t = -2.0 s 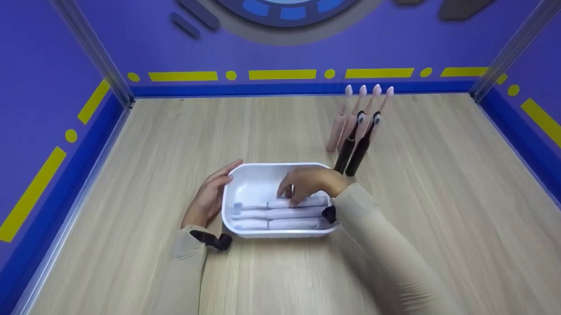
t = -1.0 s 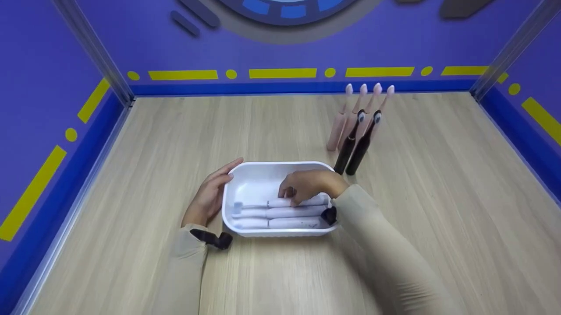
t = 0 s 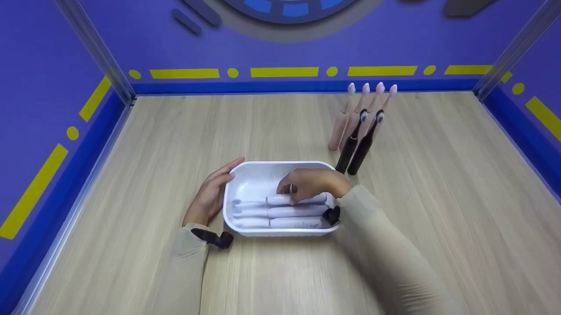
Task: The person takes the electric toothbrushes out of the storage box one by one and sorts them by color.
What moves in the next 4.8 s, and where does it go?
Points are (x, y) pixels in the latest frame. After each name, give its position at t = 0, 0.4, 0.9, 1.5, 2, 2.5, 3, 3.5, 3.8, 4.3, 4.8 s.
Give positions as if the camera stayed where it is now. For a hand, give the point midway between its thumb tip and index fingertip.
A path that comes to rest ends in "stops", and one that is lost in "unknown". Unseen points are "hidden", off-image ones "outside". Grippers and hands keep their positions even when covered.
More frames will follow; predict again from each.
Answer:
white electric toothbrush: (281, 199) (281, 197) (280, 190) (283, 173) (295, 161) (313, 154) (327, 151) (341, 151) (351, 155) (354, 165) (353, 170)
right hand: (290, 203) (291, 200) (288, 193) (291, 178) (300, 169) (318, 160) (330, 159) (345, 159) (352, 163) (354, 174) (352, 180)

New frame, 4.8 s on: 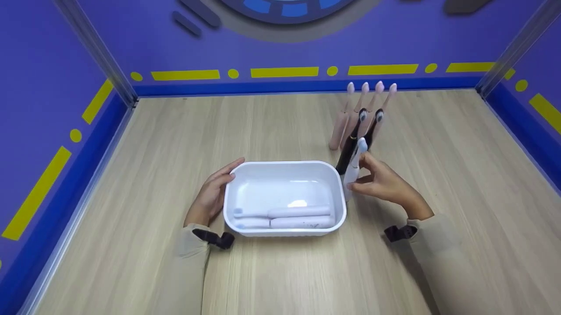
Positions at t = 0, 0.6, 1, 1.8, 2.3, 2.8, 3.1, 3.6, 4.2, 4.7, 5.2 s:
right hand: (352, 180) (355, 177) (354, 176) (366, 166) (378, 161) (353, 178) (338, 182) (312, 187) (291, 194) (290, 199) (289, 206)

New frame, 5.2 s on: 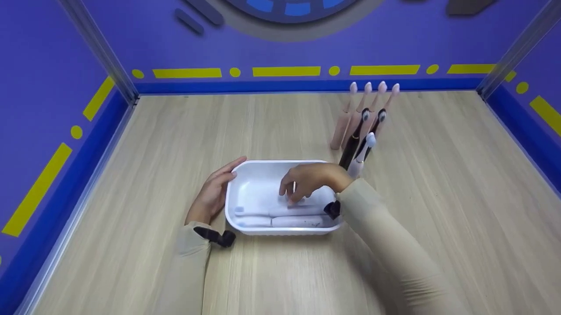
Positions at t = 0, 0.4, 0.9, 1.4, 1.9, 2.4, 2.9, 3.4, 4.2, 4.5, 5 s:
white electric toothbrush: (284, 210) (284, 210) (285, 210) (284, 210) (285, 211) (285, 210) (285, 209) (280, 201) (287, 189) (297, 188) (323, 182)
right hand: (291, 205) (293, 212) (294, 214) (295, 215) (295, 214) (298, 215) (296, 214) (291, 206) (293, 196) (300, 195) (326, 192)

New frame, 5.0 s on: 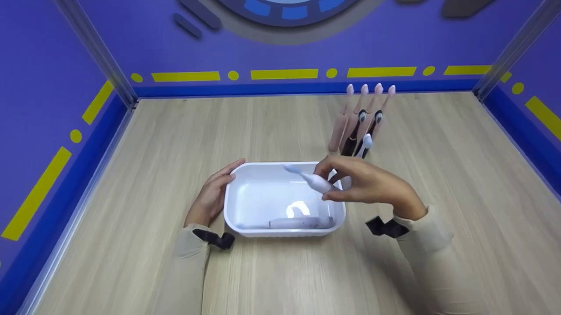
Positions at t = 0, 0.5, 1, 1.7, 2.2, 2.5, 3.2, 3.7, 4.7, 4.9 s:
white electric toothbrush: (321, 184) (346, 178) (366, 173) (383, 167) (380, 165) (375, 167) (369, 170) stops
right hand: (323, 193) (349, 187) (367, 184) (382, 175) (376, 172) (372, 175) (367, 178) stops

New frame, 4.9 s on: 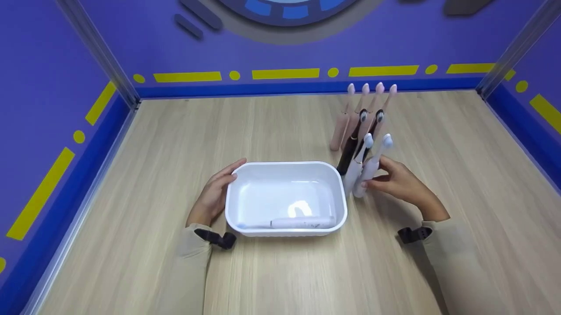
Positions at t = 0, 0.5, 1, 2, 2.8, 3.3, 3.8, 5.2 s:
right hand: (366, 177) (366, 179) (369, 181) (391, 168) (364, 185) (333, 194) (312, 204) (295, 215)

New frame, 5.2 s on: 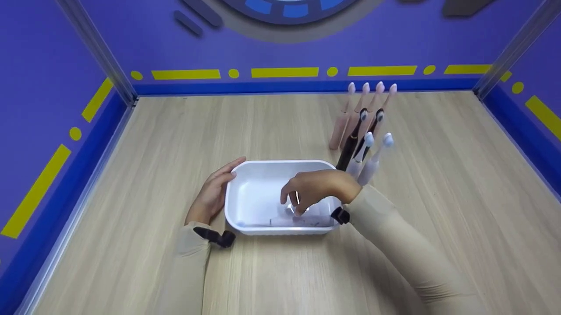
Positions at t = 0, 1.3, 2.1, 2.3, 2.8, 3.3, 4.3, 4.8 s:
white electric toothbrush: (285, 221) (284, 221) (284, 216) (284, 215) (284, 211) (283, 205) (290, 191) (301, 186)
right hand: (295, 213) (291, 224) (290, 221) (290, 220) (289, 217) (289, 210) (293, 198) (303, 194)

